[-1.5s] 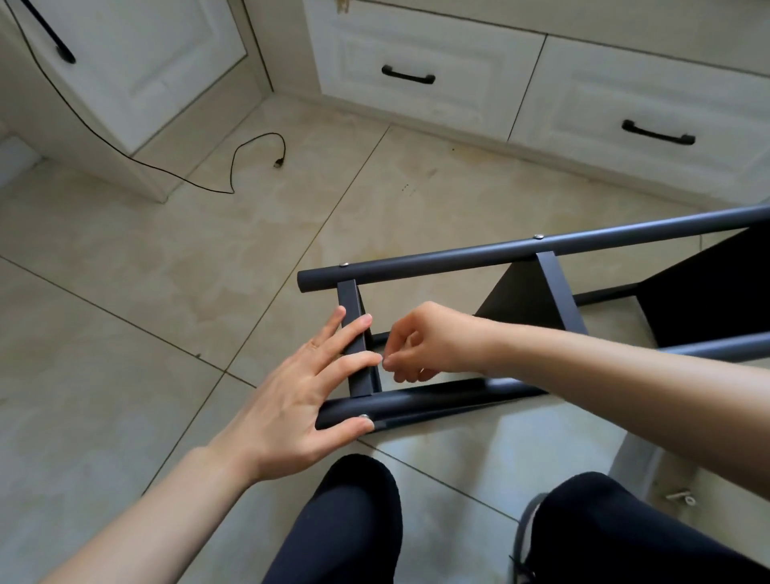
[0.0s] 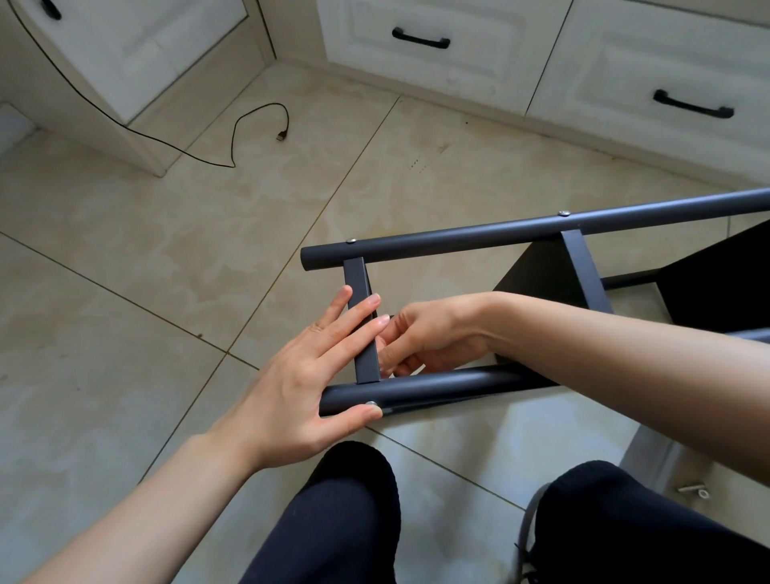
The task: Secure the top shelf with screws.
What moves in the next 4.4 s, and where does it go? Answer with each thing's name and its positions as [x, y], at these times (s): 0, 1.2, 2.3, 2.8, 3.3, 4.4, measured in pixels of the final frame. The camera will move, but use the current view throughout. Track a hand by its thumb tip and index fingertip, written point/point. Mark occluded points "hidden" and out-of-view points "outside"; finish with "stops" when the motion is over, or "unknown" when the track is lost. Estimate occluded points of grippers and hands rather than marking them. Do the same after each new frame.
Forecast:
left hand: [380, 399]/[382, 314] [382, 396]/[384, 310] [382, 396]/[383, 311] [383, 392]/[383, 310] [383, 393]/[382, 310] [382, 388]/[367, 341]
right hand: [376, 370]/[383, 371] [376, 369]/[383, 380] [377, 369]/[382, 380] [375, 367]/[374, 378] [376, 366]/[371, 380] [404, 371]/[385, 351]

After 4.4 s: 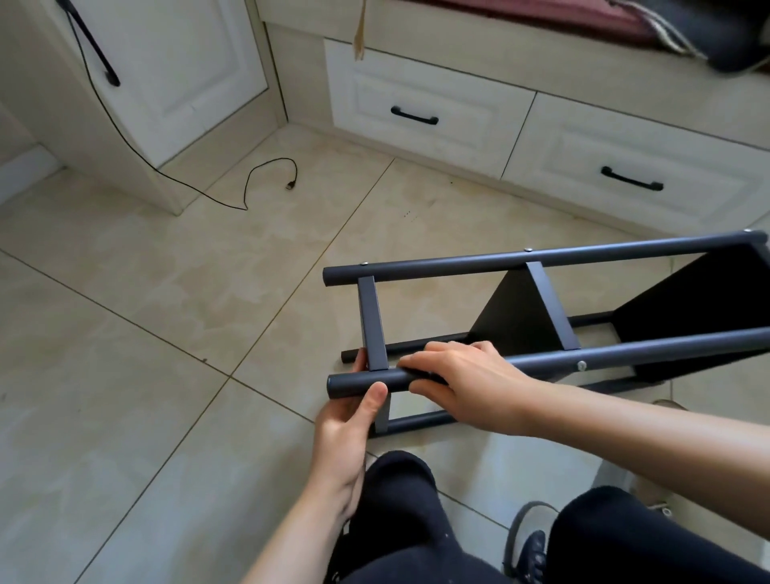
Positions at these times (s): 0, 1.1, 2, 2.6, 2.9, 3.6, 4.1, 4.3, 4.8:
black three-tier shelf rack: [529, 331] [573, 276] [751, 280] outside outside outside outside outside outside
left hand: [389, 389]/[373, 355] outside [711, 97]/outside outside outside [714, 87]/outside outside outside outside
right hand: [406, 377]/[390, 362] [583, 35]/[549, 25] outside outside outside outside outside outside outside

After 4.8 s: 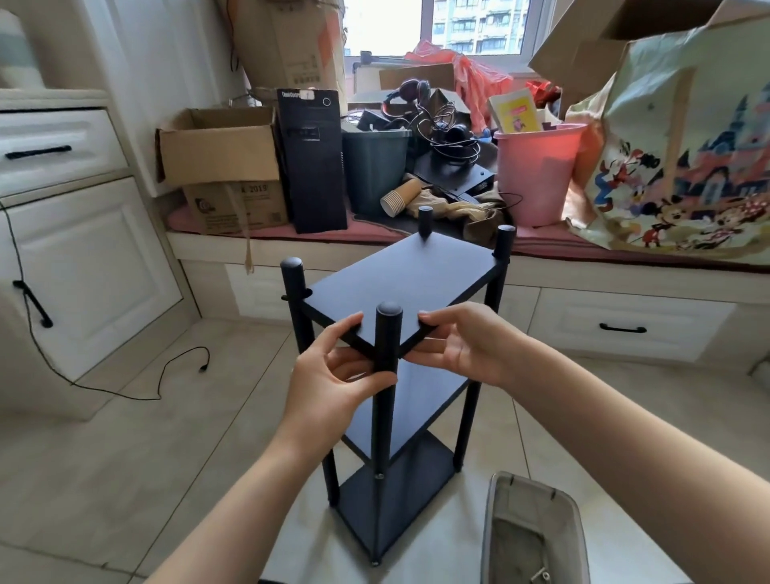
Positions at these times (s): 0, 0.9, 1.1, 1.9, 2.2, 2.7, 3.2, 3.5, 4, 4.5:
black three-tier shelf rack: [401, 395] [438, 389] [439, 393] [460, 376] [464, 381] [484, 384] [489, 384] [471, 383] [453, 389] [451, 391]
long silver screw: hidden hidden hidden hidden hidden hidden hidden hidden [516, 398] [525, 345]
left hand: [393, 382]/[366, 317] [491, 364]/[476, 336] [488, 364]/[482, 337] [506, 352]/[499, 333] [510, 353]/[502, 335] [502, 342]/[517, 349] [504, 346]/[518, 351] [500, 347]/[512, 346] [504, 344]/[504, 335] [492, 335]/[497, 332]
right hand: [416, 327]/[410, 321] [485, 311]/[470, 319] [485, 313]/[475, 324] [526, 466]/[525, 472] [530, 532]/[526, 533] [545, 567]/[534, 555] [540, 558]/[530, 548] [530, 513]/[522, 502] [523, 404]/[525, 406] [530, 350]/[534, 353]

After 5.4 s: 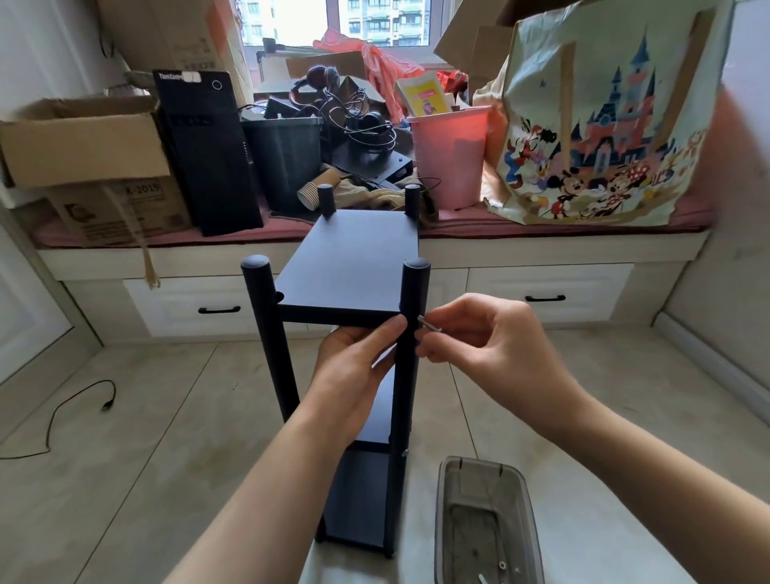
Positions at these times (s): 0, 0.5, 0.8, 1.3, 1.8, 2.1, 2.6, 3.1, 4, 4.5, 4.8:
right hand: [424, 340]/[424, 325] [428, 337]/[432, 331] [423, 330]/[425, 322] stops

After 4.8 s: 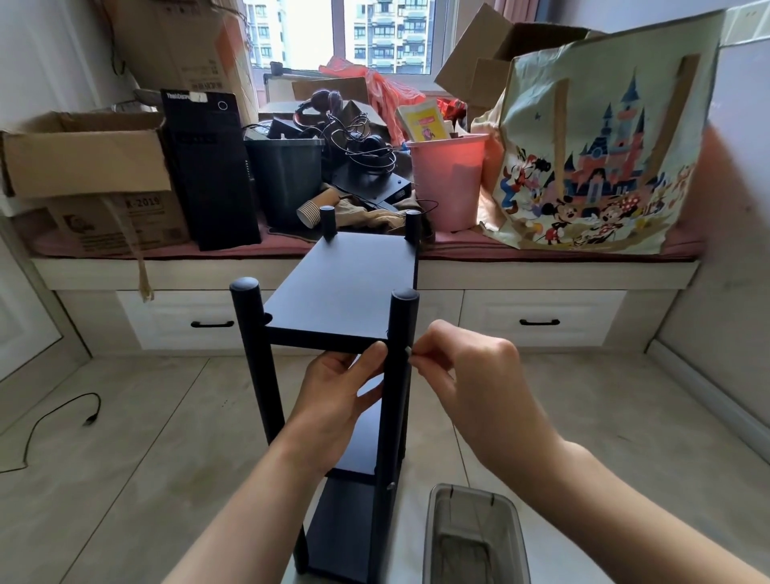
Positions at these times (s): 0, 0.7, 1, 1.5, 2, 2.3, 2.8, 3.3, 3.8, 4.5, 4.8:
black three-tier shelf rack: [351, 412] [347, 413] [348, 414] [349, 415] [348, 414] [346, 414] [346, 412] [349, 411] [354, 412] [367, 414] [376, 411]
left hand: [381, 347]/[396, 336] [377, 347]/[395, 338] [376, 350]/[393, 340] [378, 345]/[395, 336] [378, 345]/[393, 336] [378, 343]/[386, 335] [407, 350]/[377, 316] [407, 344]/[387, 314] [405, 340]/[389, 308] [409, 335]/[389, 318] [411, 335]/[389, 322]
right hand: [411, 356]/[417, 358] [409, 354]/[407, 350] [403, 359]/[405, 349] [403, 351]/[412, 354] [401, 351]/[411, 354] [394, 351]/[411, 308] [396, 349]/[392, 308] [394, 311]/[374, 325] [415, 329]/[399, 336] [480, 577]/[473, 575] outside

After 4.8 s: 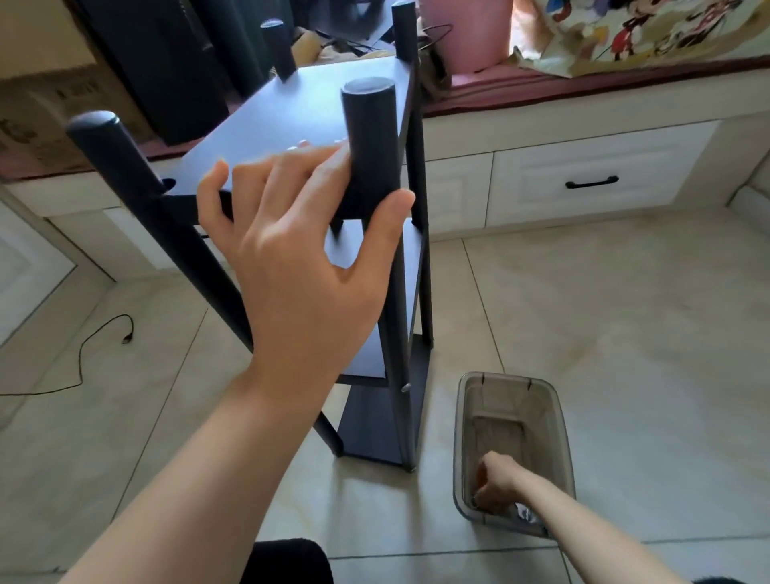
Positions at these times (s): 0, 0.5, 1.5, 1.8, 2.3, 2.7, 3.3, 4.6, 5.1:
black three-tier shelf rack: [351, 307] [361, 301] [313, 323] [292, 321] [173, 294] [118, 337] [202, 394] [233, 402] [223, 403]
small metal nut: hidden hidden [463, 297] [388, 239] [268, 249] [205, 301] [219, 383] [164, 491] [162, 501]
left hand: [390, 180]/[360, 170] [390, 181]/[361, 175] [389, 190]/[363, 162] [346, 173]/[313, 147] [58, 132]/[80, 132] outside [70, 478]/[71, 478] [125, 550]/[108, 516] [124, 540]/[128, 485]
right hand: [478, 502]/[485, 485] [489, 485]/[483, 478] [466, 297]/[463, 298] [395, 248]/[391, 239] [270, 241]/[264, 251] [162, 291]/[165, 291] [196, 390]/[197, 392] [160, 489]/[170, 489] [161, 500]/[163, 501]

